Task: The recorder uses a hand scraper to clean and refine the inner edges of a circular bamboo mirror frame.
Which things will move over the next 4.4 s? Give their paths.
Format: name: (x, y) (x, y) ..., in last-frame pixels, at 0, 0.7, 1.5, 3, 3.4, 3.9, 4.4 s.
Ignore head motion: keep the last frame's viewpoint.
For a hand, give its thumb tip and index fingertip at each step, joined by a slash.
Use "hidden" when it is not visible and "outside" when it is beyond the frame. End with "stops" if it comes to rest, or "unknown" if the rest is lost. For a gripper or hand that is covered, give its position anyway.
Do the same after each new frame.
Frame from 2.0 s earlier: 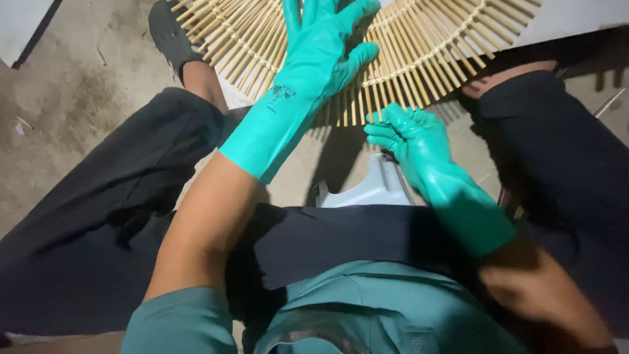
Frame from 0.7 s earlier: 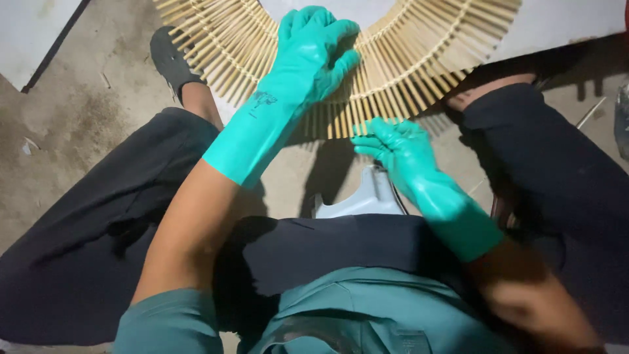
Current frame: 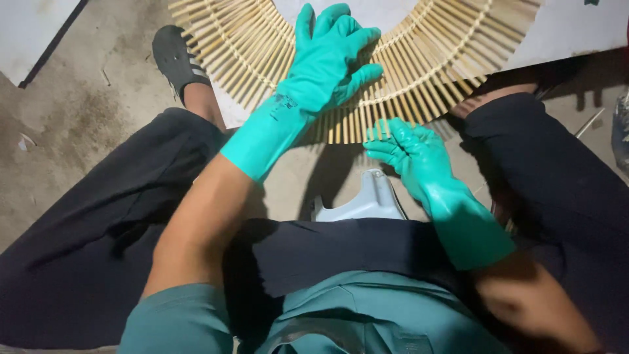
circular bamboo mirror frame: (385, 61) (370, 70) (364, 70) (372, 67) (357, 71) (372, 66) (365, 75)
left hand: (373, 77)/(373, 35) (346, 75)/(348, 42) (348, 65)/(349, 39) (358, 76)/(361, 34) (333, 86)/(342, 47) (359, 76)/(367, 33) (342, 86)/(355, 52)
right hand: (401, 123)/(388, 124) (423, 114)/(411, 116) (376, 134)/(368, 133) (404, 121)/(392, 121) (413, 120)/(398, 121) (404, 122)/(394, 122) (387, 137)/(379, 137)

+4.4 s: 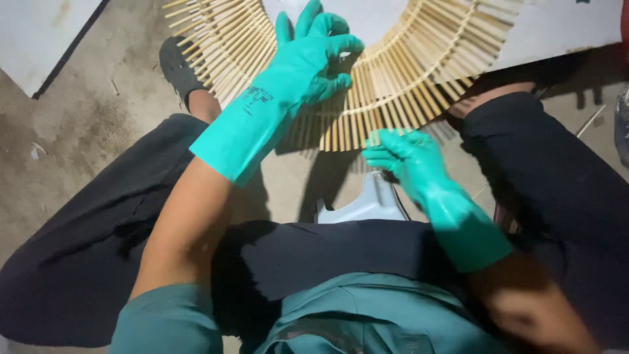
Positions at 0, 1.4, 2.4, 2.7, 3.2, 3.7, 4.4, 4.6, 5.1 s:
circular bamboo mirror frame: (366, 71) (374, 59) stops
left hand: (343, 83)/(356, 48) (369, 76)/(362, 35) (370, 77)/(369, 32) (365, 80)/(369, 36) (365, 71)/(359, 35) (362, 70)/(366, 24) (367, 72)/(366, 21) (364, 70)/(364, 21) (373, 80)/(374, 22)

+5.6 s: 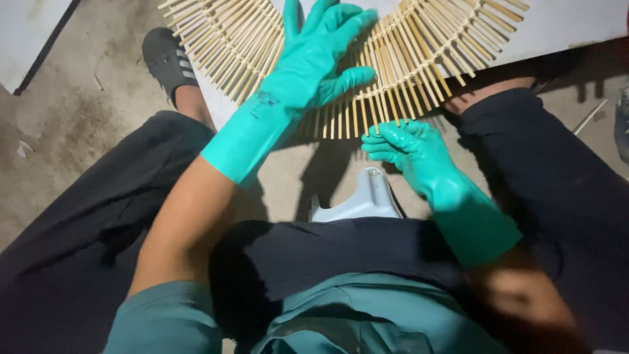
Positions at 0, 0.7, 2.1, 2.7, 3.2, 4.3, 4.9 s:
left hand: (370, 79)/(371, 13) (375, 80)/(374, 16) (370, 78)/(369, 15) (367, 92)/(369, 22) (374, 85)/(372, 24) (363, 91)/(350, 35) (355, 74)/(376, 27)

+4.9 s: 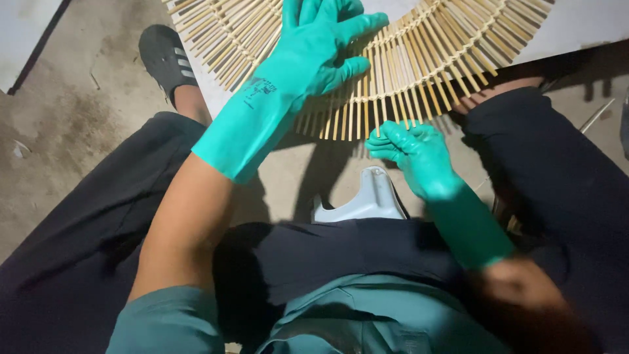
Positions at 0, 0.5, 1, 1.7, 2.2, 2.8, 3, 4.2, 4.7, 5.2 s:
left hand: (356, 67)/(378, 18) (355, 71)/(373, 28) (364, 72)/(381, 17) (361, 71)/(361, 25) (352, 75)/(365, 33) (361, 66)/(373, 15) (356, 76)/(362, 28) (364, 73)/(369, 12) (362, 75)/(370, 17) (358, 74)/(360, 16)
right hand: (392, 130)/(381, 134) (394, 128)/(383, 134) (385, 125)/(374, 130) (394, 127)/(386, 128) (391, 128)/(383, 133) (387, 122)/(377, 127) (394, 120)/(381, 126) (385, 116)/(378, 120) (393, 116)/(384, 118) (391, 117)/(380, 122)

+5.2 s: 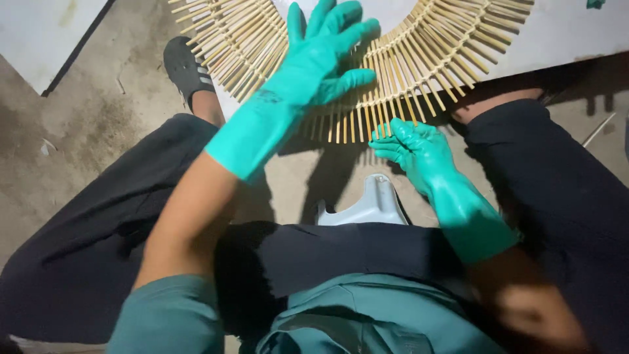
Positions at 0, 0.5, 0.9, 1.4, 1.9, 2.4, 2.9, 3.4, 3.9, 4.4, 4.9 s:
circular bamboo mirror frame: (381, 61) (376, 63) (380, 61) (377, 60) (379, 60) (378, 60) (377, 67) (371, 69) (385, 62) stops
left hand: (367, 80)/(371, 25) (360, 83)/(368, 33) (369, 83)/(378, 30) (367, 80)/(374, 25) (372, 81)/(376, 23) (369, 79)/(374, 27) (362, 84)/(368, 42) (356, 89)/(364, 44) (377, 84)/(382, 34) (373, 82)/(373, 31) (371, 79)/(373, 32)
right hand: (398, 124)/(387, 128) (400, 126)/(387, 127) (400, 120)/(389, 126) (386, 125)/(378, 127) (399, 123)/(390, 123) (400, 121)/(390, 122) (406, 121)/(396, 121) (409, 118)/(393, 121) (406, 119)/(396, 122) (407, 122)/(398, 123) (404, 126)/(397, 124)

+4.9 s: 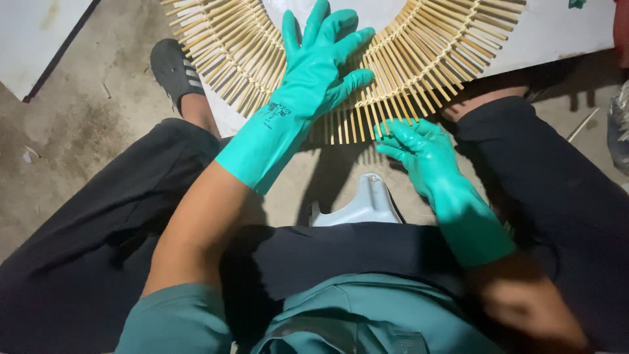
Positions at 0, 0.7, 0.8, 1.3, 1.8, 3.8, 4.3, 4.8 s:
circular bamboo mirror frame: (375, 62) (378, 64) (385, 60) (356, 72) (343, 34) outside outside (364, 15)
green-handled hand scraper: (577, 4) (577, 4) (577, 4) (577, 4) (577, 4) (577, 4) outside outside
left hand: (366, 79)/(368, 32) (365, 84)/(368, 41) (374, 79)/(379, 34) (321, 105)/(340, 65) (393, 76)/(386, 31) (372, 82)/(352, 47) (305, 65)/outside (327, 50)/outside
right hand: (400, 127)/(393, 124) (408, 121)/(400, 122) (406, 122)/(397, 122) (421, 115)/(411, 108) (413, 114)/(405, 111) unknown

